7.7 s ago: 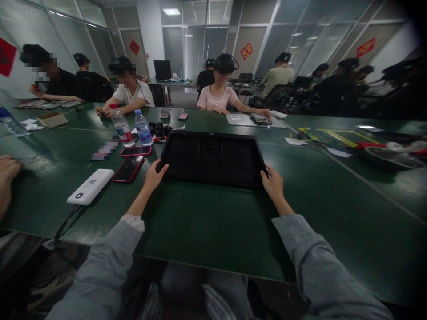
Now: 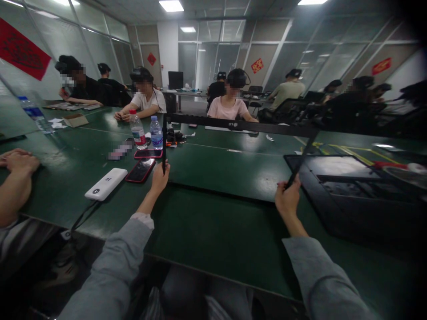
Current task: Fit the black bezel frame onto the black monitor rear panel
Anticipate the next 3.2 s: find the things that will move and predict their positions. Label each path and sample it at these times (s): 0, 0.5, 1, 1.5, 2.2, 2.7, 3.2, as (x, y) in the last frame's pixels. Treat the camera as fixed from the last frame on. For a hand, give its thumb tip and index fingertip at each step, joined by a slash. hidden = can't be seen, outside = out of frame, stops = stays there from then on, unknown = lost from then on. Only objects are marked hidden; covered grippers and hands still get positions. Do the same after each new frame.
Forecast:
black bezel frame: (230, 162) (215, 172) (215, 174) stops
left hand: (169, 165)/(167, 160) (169, 173)/(168, 171) stops
right hand: (280, 182)/(293, 174) (267, 188)/(267, 184) stops

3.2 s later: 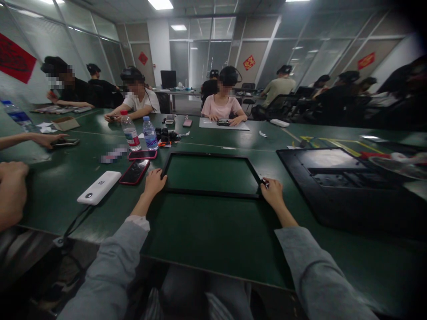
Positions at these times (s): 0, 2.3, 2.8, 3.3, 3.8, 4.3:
black bezel frame: (209, 175) (216, 162) (219, 147) (220, 139) (221, 148) (217, 161)
black monitor rear panel: (342, 182) hidden hidden (261, 169) (216, 171) (216, 171)
left hand: (166, 175)/(164, 171) (179, 179)/(174, 176) (177, 174)/(172, 172) (173, 171)/(168, 170) (175, 174)/(169, 172) (182, 182)/(176, 178)

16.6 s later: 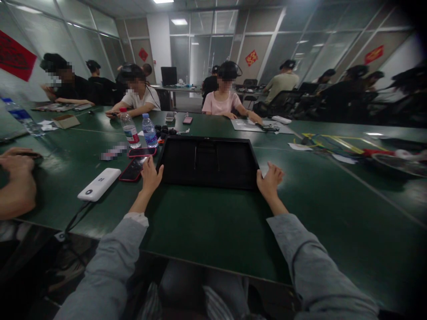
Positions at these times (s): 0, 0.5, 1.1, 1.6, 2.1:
left hand: (162, 166)/(152, 156) (169, 171)/(169, 164) (169, 171)/(166, 160) (169, 171)/(169, 165) (169, 171)/(169, 165)
right hand: (259, 172)/(267, 163) (241, 175)/(248, 160) (243, 175)/(243, 163) (243, 175)/(238, 170) (243, 175)/(239, 170)

